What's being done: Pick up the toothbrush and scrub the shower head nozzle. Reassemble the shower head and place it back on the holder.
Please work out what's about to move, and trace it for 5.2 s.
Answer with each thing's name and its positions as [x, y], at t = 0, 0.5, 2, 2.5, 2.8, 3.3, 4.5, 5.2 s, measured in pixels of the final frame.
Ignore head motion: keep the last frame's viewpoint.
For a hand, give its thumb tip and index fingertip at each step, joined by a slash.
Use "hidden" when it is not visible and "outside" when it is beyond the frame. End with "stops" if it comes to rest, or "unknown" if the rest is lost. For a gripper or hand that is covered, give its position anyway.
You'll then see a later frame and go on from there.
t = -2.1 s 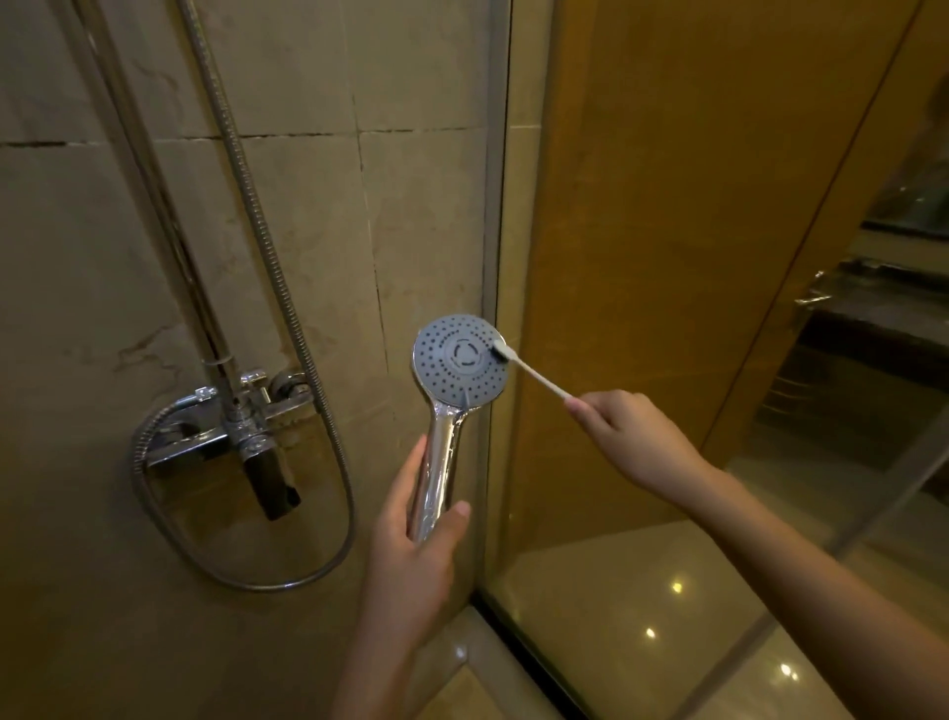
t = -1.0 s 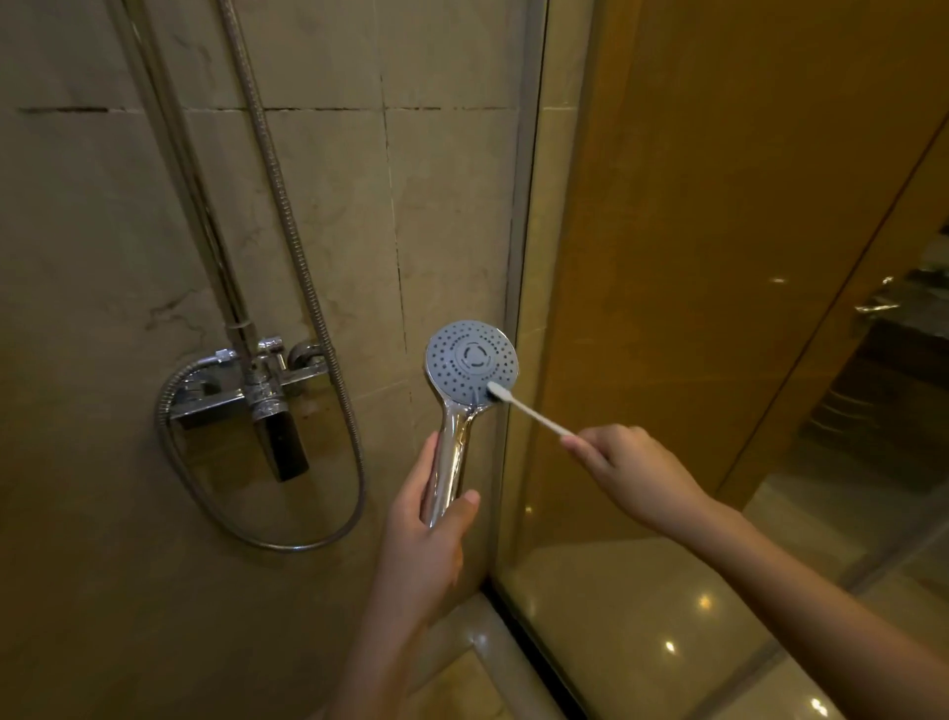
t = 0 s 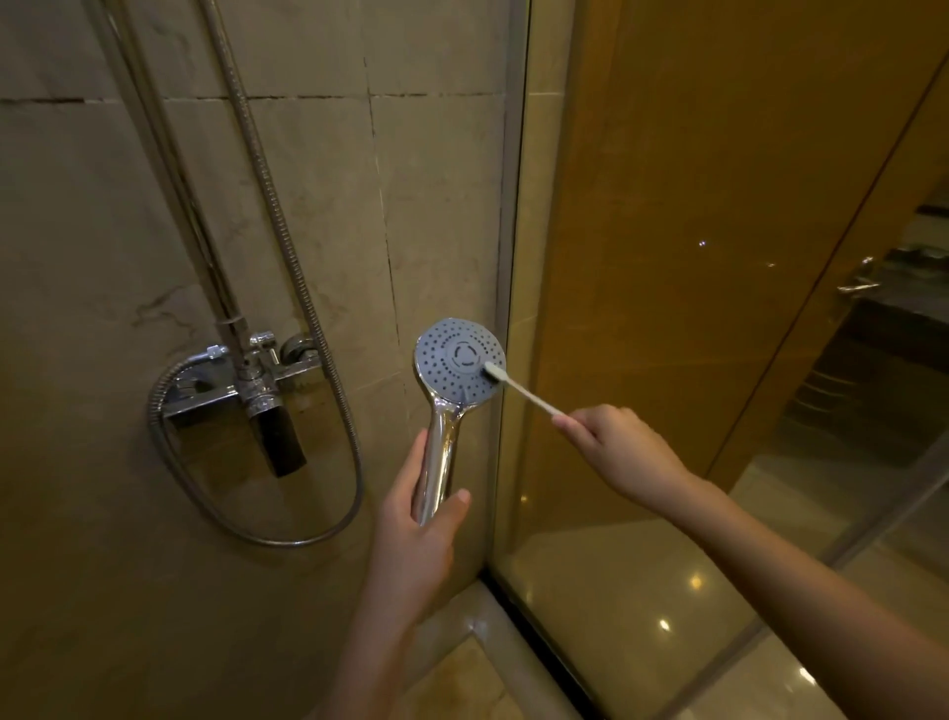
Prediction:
chrome handheld shower head: [448, 408] [444, 412] [236, 460] [25, 570] outside outside outside outside
white toothbrush: [532, 396] [521, 406] [288, 419] outside outside outside hidden hidden
flexible metal shower hose: [320, 341] [320, 341] [320, 341] [320, 341] [320, 341] [320, 341] [320, 341] [288, 192]
left hand: [469, 491]/[431, 421] [470, 496]/[428, 420] [261, 559]/[215, 475] outside outside outside outside outside
right hand: [548, 419]/[571, 455] [541, 428]/[563, 462] [308, 430]/[359, 459] outside outside outside outside outside

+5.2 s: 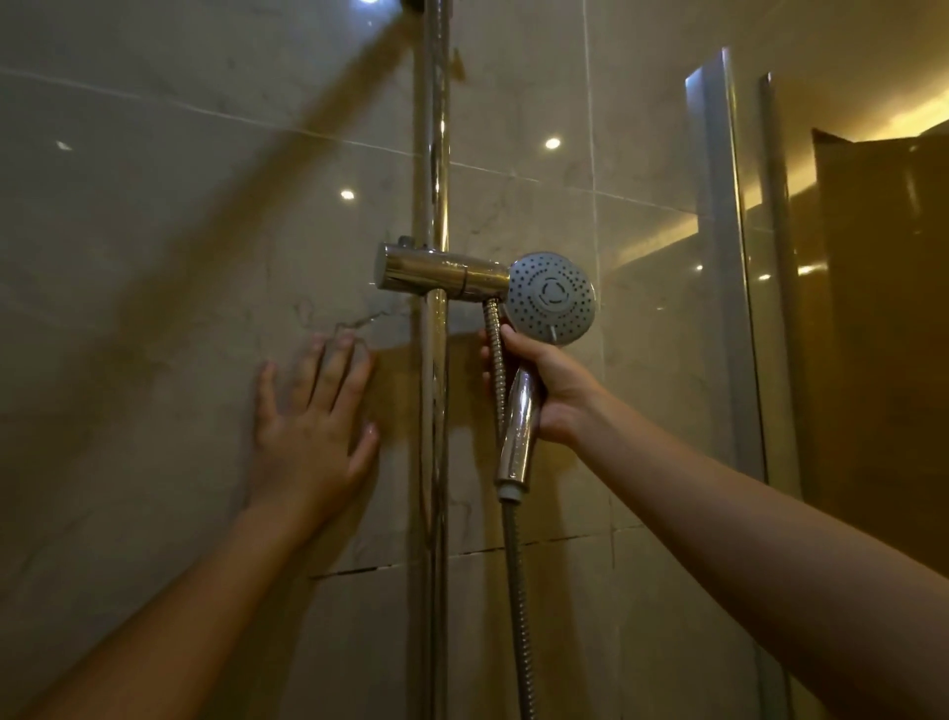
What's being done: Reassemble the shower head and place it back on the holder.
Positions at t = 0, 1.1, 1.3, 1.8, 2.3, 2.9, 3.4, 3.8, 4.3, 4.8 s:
chrome handheld shower head: [534, 364] [698, 486] outside outside outside outside outside outside outside outside
flexible metal shower hose: [520, 638] outside outside outside hidden hidden hidden hidden hidden outside
left hand: [375, 424]/[360, 346] [460, 401]/[459, 380] [689, 651]/[698, 638] outside outside outside outside outside outside outside
right hand: [493, 333]/[478, 335] [634, 445]/[597, 449] [682, 671]/[640, 661] outside outside outside outside outside outside outside

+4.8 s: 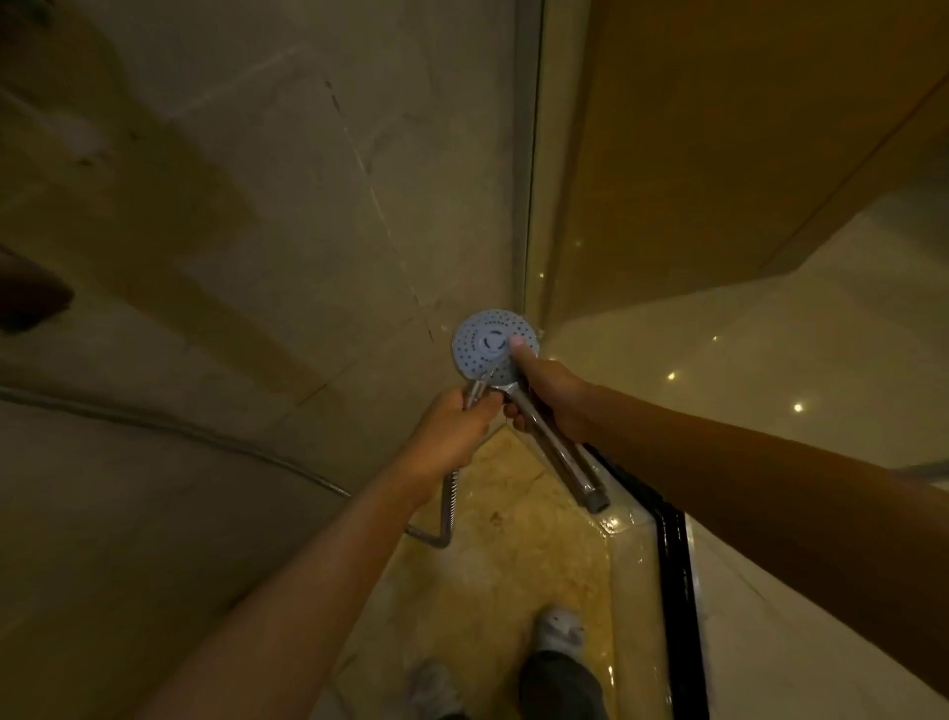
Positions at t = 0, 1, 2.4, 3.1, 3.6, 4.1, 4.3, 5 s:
chrome handheld shower head: [513, 389] [518, 388] [521, 418] [513, 329] [523, 137] hidden hidden hidden
flexible metal shower hose: [348, 496] [381, 496] [305, 481] [235, 697] [218, 654] outside outside outside
chrome faucet lever: [30, 292] hidden hidden outside outside stops
left hand: [502, 390]/[501, 406] [473, 376]/[460, 395] [467, 387]/[461, 406] [119, 281]/[10, 332] [227, 306]/[161, 339] [310, 312]/[217, 361] [317, 243]/[260, 338] [515, 161]/[562, 235]
right hand: [508, 336]/[489, 389] [507, 348]/[497, 386] [483, 405]/[488, 408] [504, 305]/[492, 306] [513, 114]/[490, 107] unknown

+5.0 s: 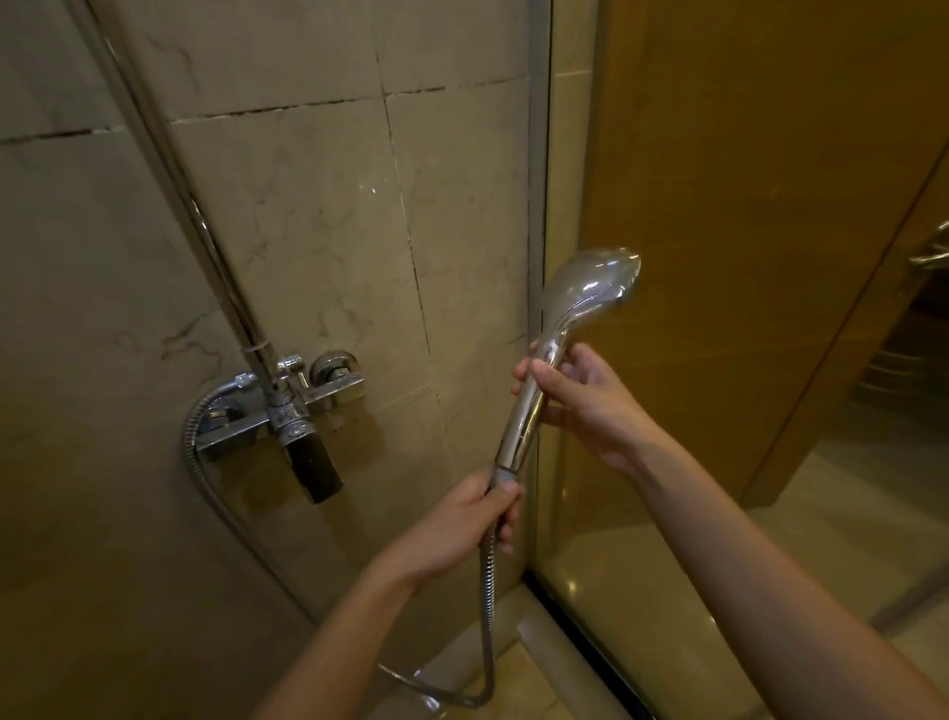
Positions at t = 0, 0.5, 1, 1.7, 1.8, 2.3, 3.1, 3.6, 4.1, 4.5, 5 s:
chrome handheld shower head: [555, 336] [576, 319] [549, 316] [545, 314] [569, 312] [552, 292] [508, 326] [533, 312] [537, 320] [545, 469] [528, 509]
flexible metal shower hose: [415, 684] [446, 678] [452, 712] [470, 699] [454, 700] [449, 695] [362, 674] [427, 687] [448, 697] [451, 699] [454, 666]
left hand: [517, 484]/[524, 498] [546, 474]/[559, 480] [552, 474]/[565, 477] [570, 469]/[580, 486] [560, 465]/[569, 477] [558, 455]/[569, 468] [547, 469]/[557, 478] [530, 464]/[540, 471] [545, 466]/[565, 483] [349, 471]/[342, 484] [325, 462]/[332, 471]
right hand: [529, 365]/[528, 349] [525, 349]/[536, 330] [512, 389]/[505, 359] [528, 421]/[519, 392] [546, 422]/[515, 385] [522, 427]/[517, 385] [502, 425]/[510, 408] [516, 418]/[494, 396] [518, 427]/[509, 403] [556, 532]/[552, 510] [567, 564]/[572, 561]

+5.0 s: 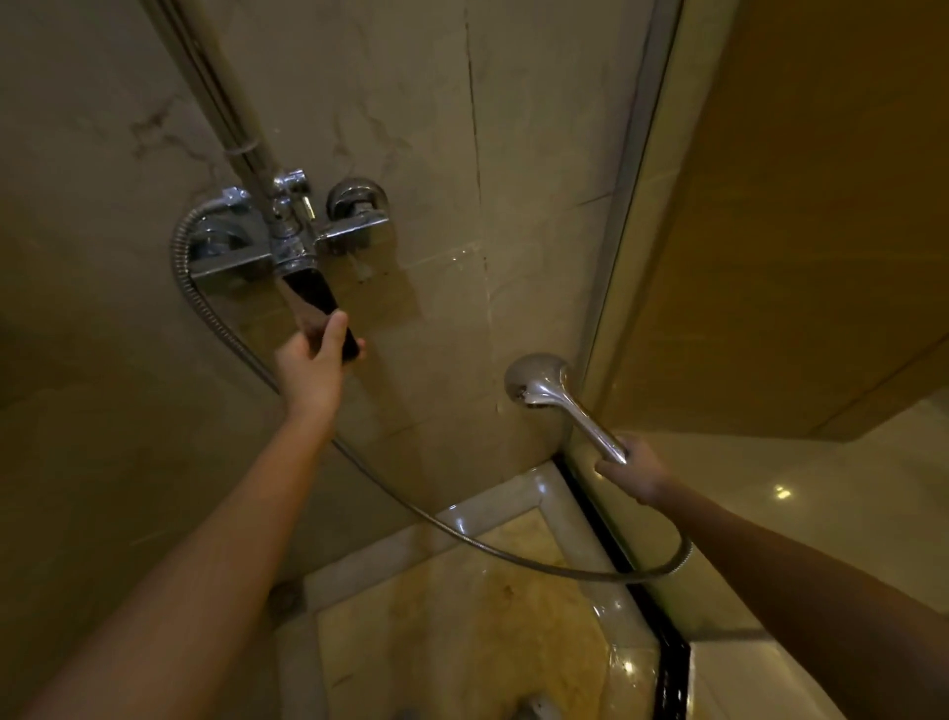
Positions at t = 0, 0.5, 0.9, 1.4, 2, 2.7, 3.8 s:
chrome handheld shower head: [568, 404] [566, 412] [575, 413] [564, 402] [572, 115] hidden hidden
flexible metal shower hose: [460, 536] [460, 502] [456, 515] [457, 485] [381, 536] outside outside
left hand: [337, 314]/[345, 326] [334, 313]/[344, 329] [339, 317]/[356, 332] [344, 316]/[364, 327] [412, 423]/[411, 410] outside outside
right hand: [599, 468]/[606, 468] [605, 465]/[608, 461] [614, 462]/[614, 457] [595, 453]/[596, 449] [538, 230]/[544, 207] unknown

